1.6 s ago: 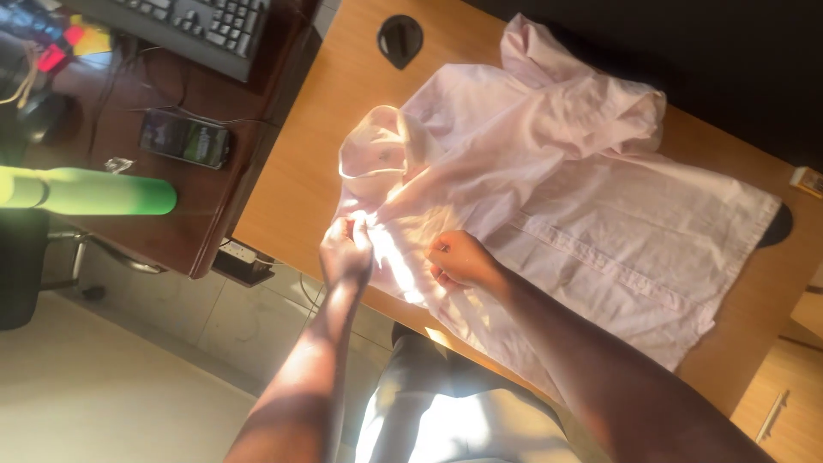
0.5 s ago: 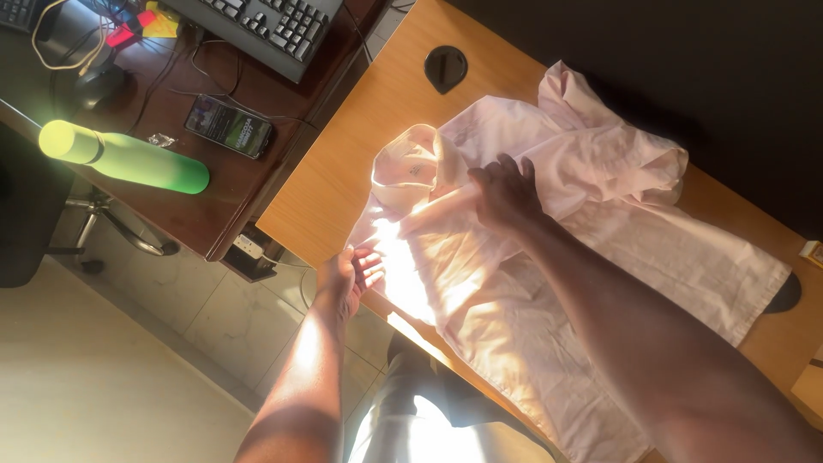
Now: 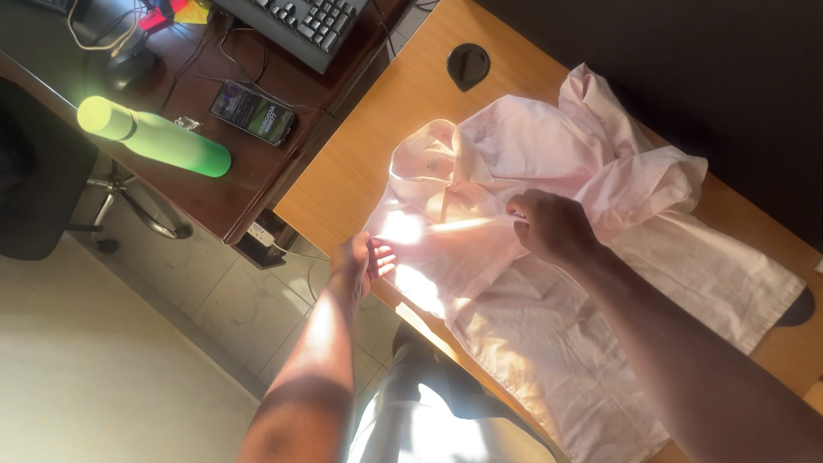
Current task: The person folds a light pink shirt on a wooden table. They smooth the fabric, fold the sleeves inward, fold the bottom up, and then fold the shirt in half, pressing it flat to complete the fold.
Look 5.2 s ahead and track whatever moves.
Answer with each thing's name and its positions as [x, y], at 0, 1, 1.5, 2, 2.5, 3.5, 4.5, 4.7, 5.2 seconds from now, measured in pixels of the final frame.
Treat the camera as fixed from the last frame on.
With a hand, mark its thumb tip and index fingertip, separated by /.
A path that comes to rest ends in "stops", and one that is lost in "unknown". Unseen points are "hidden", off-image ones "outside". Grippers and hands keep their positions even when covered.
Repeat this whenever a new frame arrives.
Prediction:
light pink shirt: [566, 273] [554, 254] [552, 243] [553, 245] [563, 250] [563, 254] [582, 274] [587, 261] [586, 279]
left hand: [361, 227]/[380, 240] [365, 230]/[370, 237] [370, 232]/[375, 238] [364, 231]/[368, 237] [367, 212]/[371, 233] [374, 233]/[374, 243] [442, 271]/[441, 266] [457, 269]/[447, 258] [504, 339]/[501, 315]
right hand: [524, 224]/[516, 215] [561, 323]/[558, 323] [521, 361]/[552, 342] [472, 321]/[490, 314] [436, 298]/[433, 294] [436, 308]/[436, 311] [460, 319]/[463, 327] [485, 324]/[481, 319] [514, 378]/[536, 366]

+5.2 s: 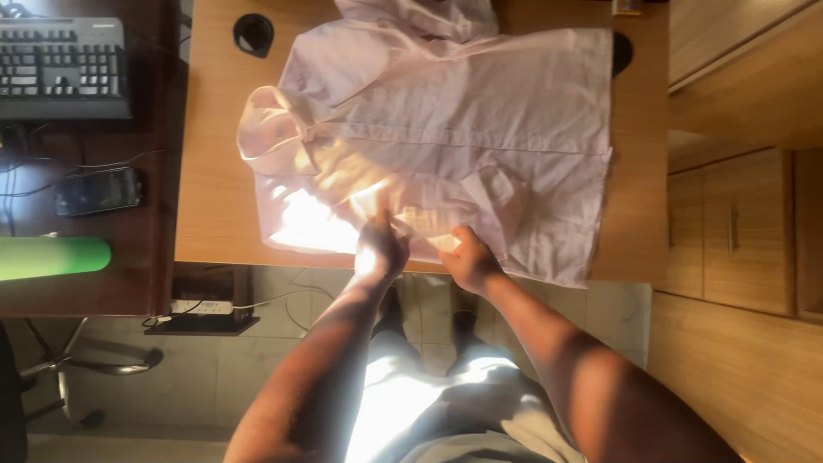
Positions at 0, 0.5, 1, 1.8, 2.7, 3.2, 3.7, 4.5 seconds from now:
left hand: [412, 236]/[396, 221] [455, 254]/[422, 200] [458, 258]/[424, 203] [462, 260]/[427, 202] [458, 241]/[419, 198] [422, 235]/[376, 206] [352, 246]/[316, 224] [340, 251]/[306, 229]
right hand: [439, 258]/[454, 239] [495, 267]/[513, 254] [526, 284]/[535, 264] [534, 242]/[529, 247] [589, 262]/[584, 270] [544, 240]/[560, 213] [412, 250]/[402, 220] [372, 238]/[379, 190]

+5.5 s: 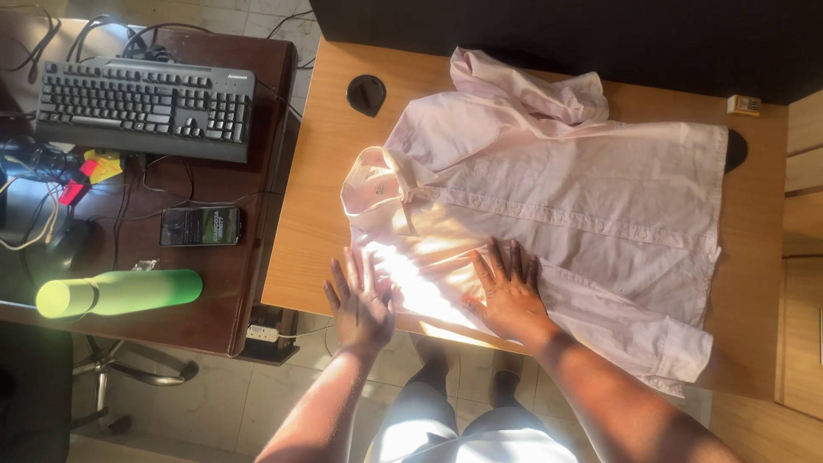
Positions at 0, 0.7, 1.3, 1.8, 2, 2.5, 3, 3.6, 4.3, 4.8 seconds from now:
light pink shirt: [530, 219] [535, 226] [535, 219] [534, 225] [534, 230] [519, 231] [528, 241] stops
left hand: [392, 293]/[363, 255] [384, 298]/[361, 260] [370, 293]/[354, 296] [362, 303]/[357, 303] [357, 311]/[351, 307] [356, 315]/[348, 313] [385, 327]/[374, 310] [415, 339]/[424, 315] [409, 334]/[415, 315] [425, 330]/[419, 320]
right hand: [462, 299]/[476, 252] [465, 306]/[478, 257] [479, 305]/[484, 255] [488, 319]/[490, 276] [498, 334]/[509, 319] [519, 370]/[521, 337] [540, 372]/[536, 340] [547, 371]/[542, 340] [547, 375]/[543, 347] [550, 375]/[545, 346]

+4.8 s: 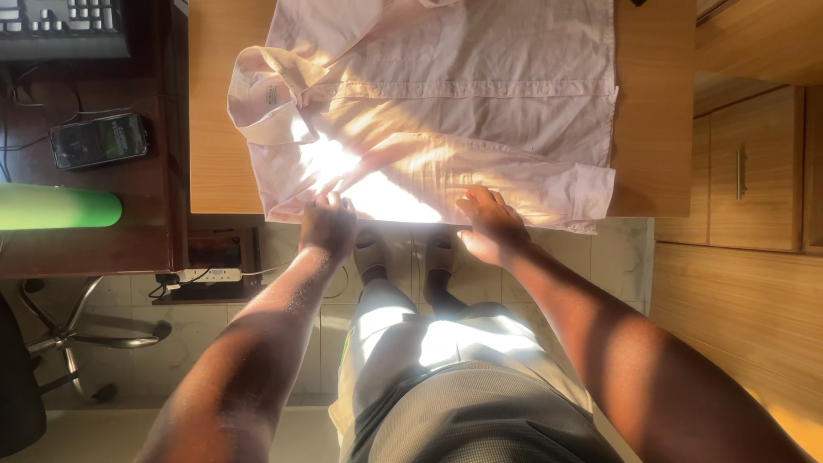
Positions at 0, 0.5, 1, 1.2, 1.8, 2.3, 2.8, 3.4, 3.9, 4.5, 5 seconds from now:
light pink shirt: [431, 98] [431, 96] [424, 83] [429, 81] [420, 78] [426, 79] [429, 74] [422, 77] [416, 85] [410, 79] [415, 84]
left hand: [344, 220]/[335, 211] [334, 214]/[330, 216] [361, 178]/[348, 178] [382, 164]/[373, 145] [409, 141]/[407, 121] [405, 134]/[407, 133] [404, 126]/[400, 117] [381, 218]/[369, 177] [311, 214]/[313, 177] [302, 198]/[310, 180] [298, 183]/[306, 187]
right hand: [463, 234]/[459, 209] [468, 223]/[474, 203] [535, 179]/[550, 159] [544, 171]/[556, 140] [561, 157]/[562, 153] [563, 159]/[560, 154] [567, 148]/[567, 142] [459, 228]/[456, 197] [486, 211]/[482, 200] [490, 200]/[481, 196] [506, 190]/[493, 192]

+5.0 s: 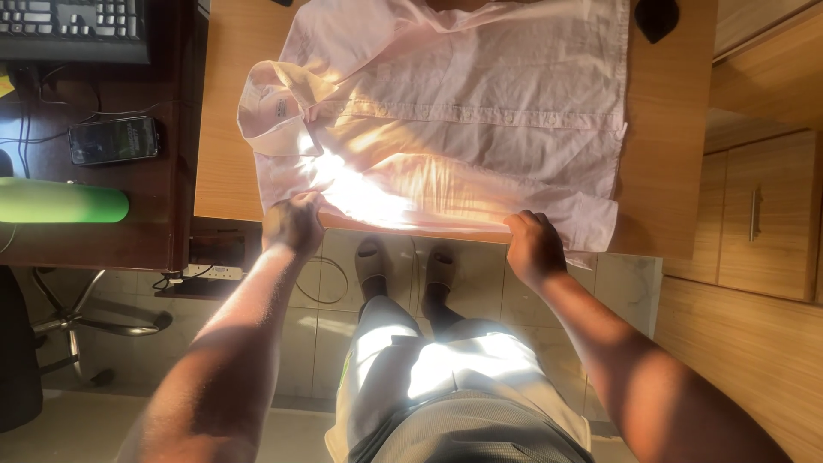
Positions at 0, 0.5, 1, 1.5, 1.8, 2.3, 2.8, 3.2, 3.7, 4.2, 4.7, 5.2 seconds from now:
left hand: [313, 205]/[321, 209] [301, 215]/[311, 214] [291, 218]/[302, 214] [287, 205]/[300, 205] [291, 200]/[299, 199] [292, 182]/[297, 182] [285, 179]/[285, 179] [284, 187]/[273, 176] [270, 177]/[260, 173] [364, 191]/[359, 176] [357, 180]/[357, 183] [353, 178]/[353, 179]
right hand: [519, 229]/[506, 229] [540, 246]/[526, 239] [551, 243]/[541, 245] [570, 227]/[555, 221] [577, 206]/[569, 196] [573, 207]/[567, 210] [573, 193]/[572, 192] [578, 190]/[589, 193] [431, 243]/[423, 206] [423, 231]/[423, 193] [433, 190]/[438, 189] [442, 185]/[445, 183]

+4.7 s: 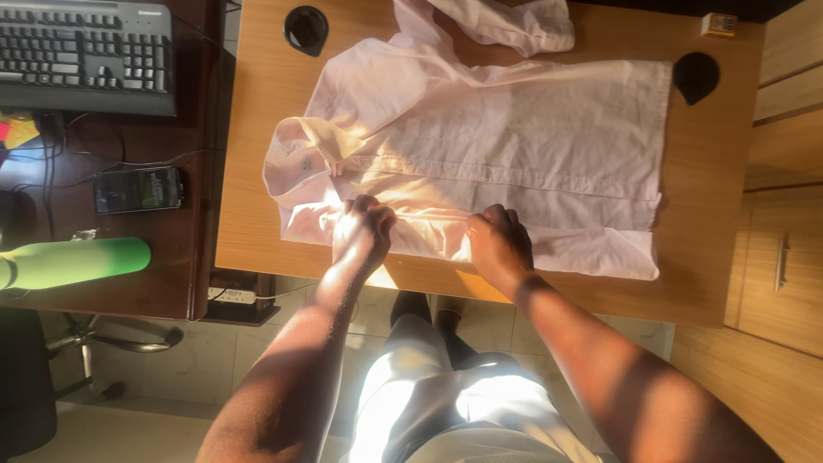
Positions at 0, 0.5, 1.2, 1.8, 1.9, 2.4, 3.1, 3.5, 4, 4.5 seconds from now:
left hand: [393, 221]/[392, 223] [389, 219]/[388, 220] [387, 217]/[383, 218] [387, 217]/[384, 217] [387, 217]/[383, 218] [387, 215]/[384, 216] [391, 212]/[387, 213] [393, 211]/[390, 213] [394, 203]/[383, 216] [499, 266]/[496, 221]
right hand: [470, 235]/[475, 234] [478, 228]/[482, 227] [498, 250]/[507, 244] [547, 243]/[558, 242] [544, 248]/[557, 244] [561, 250]/[567, 247] [621, 246]/[640, 251] [641, 246]/[647, 253] [512, 272]/[539, 239] [505, 265]/[531, 228]

